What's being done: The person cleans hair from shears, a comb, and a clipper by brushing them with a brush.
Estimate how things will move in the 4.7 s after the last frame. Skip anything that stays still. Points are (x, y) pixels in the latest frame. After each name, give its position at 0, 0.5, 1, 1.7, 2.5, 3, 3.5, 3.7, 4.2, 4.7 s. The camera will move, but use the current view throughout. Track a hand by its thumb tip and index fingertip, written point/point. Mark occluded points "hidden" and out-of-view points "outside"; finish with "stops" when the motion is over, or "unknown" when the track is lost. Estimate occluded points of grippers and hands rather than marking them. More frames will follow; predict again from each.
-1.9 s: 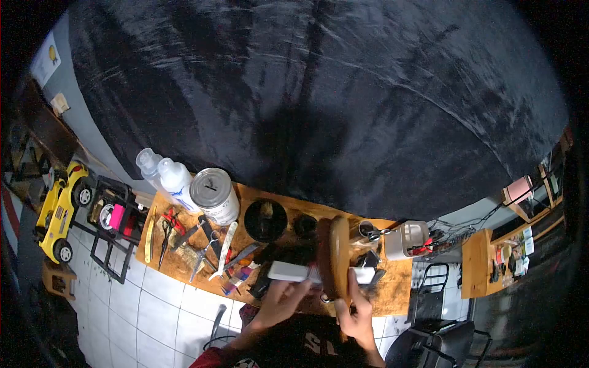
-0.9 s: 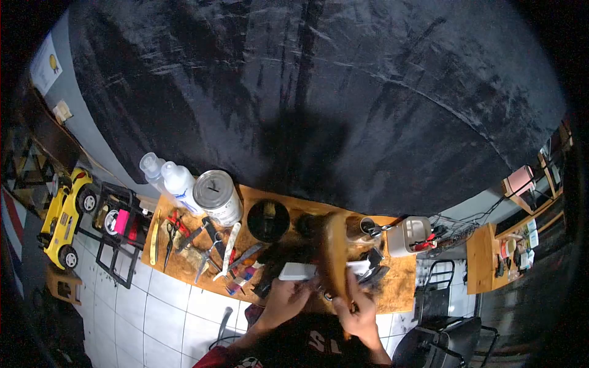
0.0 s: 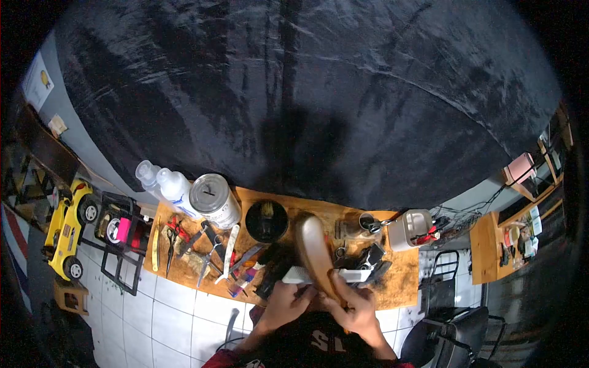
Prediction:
white plastic comb: (327, 275) (319, 269) (322, 271) (309, 276) (311, 278) (306, 273) (316, 277) (309, 279) (295, 266) (297, 266)
wooden-handled brush: (318, 259) (307, 280) (286, 295) (330, 251) (321, 253) (325, 256) (302, 289) (312, 262) (321, 260) (301, 285)
left hand: (312, 289)/(314, 278) (306, 288)/(309, 278) (307, 292)/(309, 282) (305, 287)/(305, 266) (304, 284)/(308, 273) (297, 281)/(302, 271) (301, 282)/(307, 269) (299, 283)/(305, 271) (288, 275)/(291, 260) (266, 272)/(271, 258)
right hand: (324, 301)/(332, 272) (324, 310)/(324, 288) (316, 322)/(310, 304) (337, 290)/(342, 266) (333, 287)/(336, 266) (337, 292)/(340, 269) (333, 307)/(331, 287) (332, 296)/(335, 274) (336, 291)/(338, 271) (331, 307)/(329, 287)

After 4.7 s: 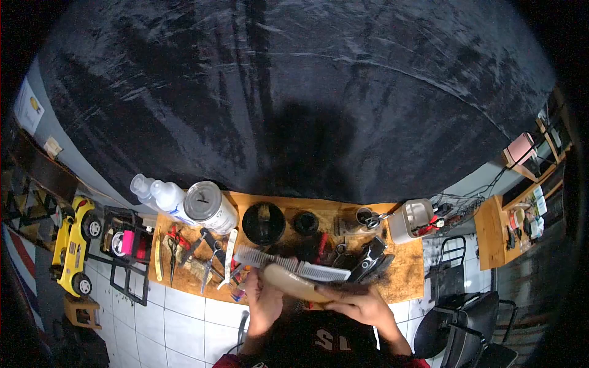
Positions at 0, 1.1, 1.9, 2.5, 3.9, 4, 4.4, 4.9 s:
white plastic comb: (294, 267) (311, 280) (295, 288) (289, 286) (288, 281) (288, 282) (290, 285) (295, 290)
wooden-handled brush: (300, 286) (298, 283) (327, 284) (317, 306) (313, 333) (313, 343) (325, 260) (339, 243)
left hand: (264, 275)/(267, 261) (298, 286)/(302, 266) (287, 275)/(283, 262) (278, 270)/(280, 256) (275, 258)/(282, 237) (275, 257)/(283, 238) (277, 261)/(285, 242) (286, 266)/(296, 247)
right hand: (332, 306)/(328, 286) (333, 302)/(330, 281) (354, 302)/(349, 288) (352, 315)/(344, 301) (351, 337)/(338, 329) (352, 340)/(340, 334) (350, 288)/(349, 270) (359, 280)/(360, 261)

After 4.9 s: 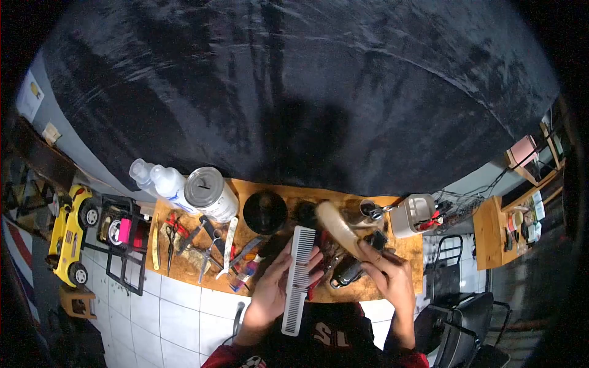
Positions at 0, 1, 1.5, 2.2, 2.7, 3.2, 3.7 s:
white plastic comb: (297, 281) (296, 275) (301, 273) (304, 281) (307, 274) (313, 280) (328, 265)
wooden-handled brush: (343, 234) (320, 270) (311, 298) (342, 249) (310, 298) (373, 240) (371, 266)
left hand: (289, 256)/(298, 237) (285, 256)/(302, 240) (292, 258)/(306, 242) (299, 265)/(310, 254) (294, 250)/(322, 245) (317, 268)/(329, 254) (333, 270)/(335, 250)
right hand: (362, 272)/(363, 253) (350, 292)/(347, 279) (346, 313)/(343, 303) (364, 278)/(365, 262) (339, 315)/(337, 305) (378, 273)/(386, 251) (355, 299)/(367, 287)

